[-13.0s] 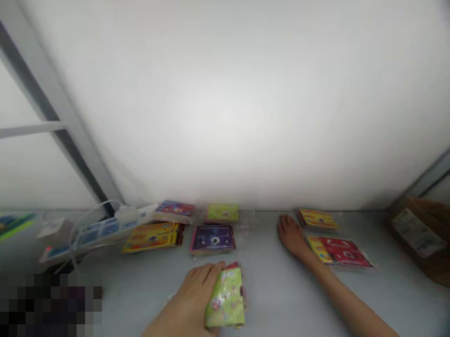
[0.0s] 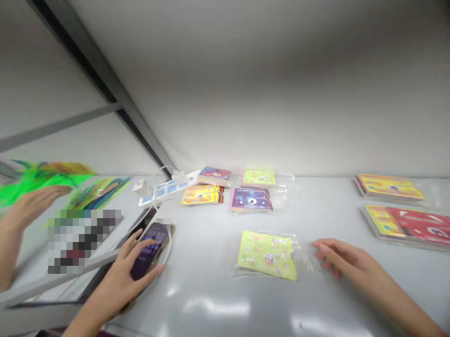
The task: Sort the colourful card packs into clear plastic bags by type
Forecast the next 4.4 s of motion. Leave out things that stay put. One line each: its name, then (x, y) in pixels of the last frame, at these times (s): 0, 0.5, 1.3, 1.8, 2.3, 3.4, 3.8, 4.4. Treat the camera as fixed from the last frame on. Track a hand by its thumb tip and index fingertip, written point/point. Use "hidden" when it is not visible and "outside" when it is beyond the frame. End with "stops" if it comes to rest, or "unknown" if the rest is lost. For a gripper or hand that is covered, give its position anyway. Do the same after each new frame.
stack of green card packs: (267, 255) (267, 255) (267, 255) (267, 255) (267, 255) (267, 255) (267, 255) (280, 242)
clear plastic bag: (271, 253) (271, 253) (271, 253) (271, 253) (271, 253) (289, 241) (283, 227) (254, 215)
left hand: (158, 264)/(153, 242) (158, 256)/(146, 238) (158, 257)/(141, 238) (157, 255)/(145, 227) (158, 253)/(147, 227) (282, 267)/(285, 225) (280, 263)/(275, 208) (242, 233)/(246, 200)
right hand: (321, 249)/(312, 249) (320, 248)/(311, 248) (319, 251)/(310, 250) (318, 251)/(310, 250) (319, 250)/(309, 248) (320, 251)/(311, 244) (323, 240)/(316, 237) (298, 236)/(296, 227)

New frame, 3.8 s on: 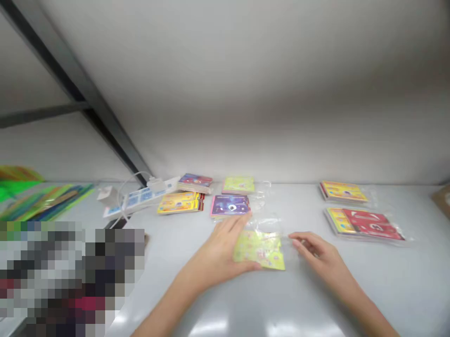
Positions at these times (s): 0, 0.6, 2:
stack of green card packs: (261, 250) (256, 248) (297, 258)
clear plastic bag: (260, 233) (234, 223) (247, 267)
left hand: (257, 269)/(253, 215) (221, 242)/(226, 208) (247, 292)/(253, 234)
right hand: (295, 242)/(289, 240) (274, 241)/(272, 232) (304, 235)/(311, 242)

